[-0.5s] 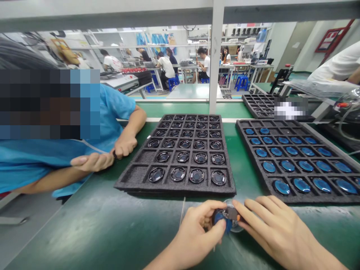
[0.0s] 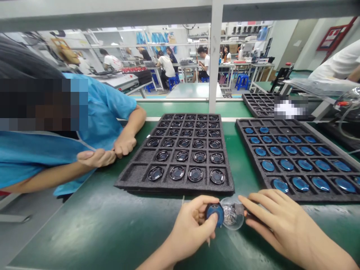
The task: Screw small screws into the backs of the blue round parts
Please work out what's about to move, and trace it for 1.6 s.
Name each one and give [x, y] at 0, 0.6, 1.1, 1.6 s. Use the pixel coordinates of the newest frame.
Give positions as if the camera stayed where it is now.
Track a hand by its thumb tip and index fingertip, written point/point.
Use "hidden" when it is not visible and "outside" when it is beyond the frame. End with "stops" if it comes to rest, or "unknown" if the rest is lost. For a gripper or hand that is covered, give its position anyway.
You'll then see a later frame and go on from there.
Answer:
black-handled cutting pliers: [241, 210] [230, 212] stops
left hand: [222, 218]/[218, 205] [224, 222]/[225, 208] stops
right hand: [252, 215]/[240, 201] [239, 216]/[229, 204] stops

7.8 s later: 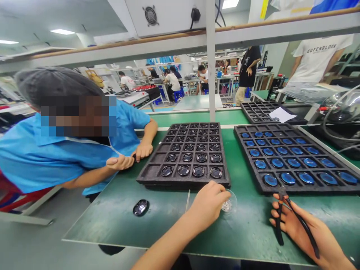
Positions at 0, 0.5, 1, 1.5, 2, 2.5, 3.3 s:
blue round part with black back: [141, 208] [140, 212] [183, 199] [207, 187] [210, 181] stops
black-handled cutting pliers: [286, 206] [287, 201] [260, 193] [229, 187] [230, 177] [222, 183] [220, 183]
left hand: [226, 197]/[233, 201] [151, 209]/[145, 193] [178, 195]/[187, 183] [208, 190]/[206, 174] [214, 184]/[212, 179] [215, 191]/[216, 178] [214, 190]/[217, 178]
right hand: [289, 201]/[275, 197] [287, 197]/[280, 202] [263, 200]/[251, 186] [223, 197]/[217, 182] [233, 184]/[226, 173] [227, 188]/[223, 177] [227, 188]/[222, 178]

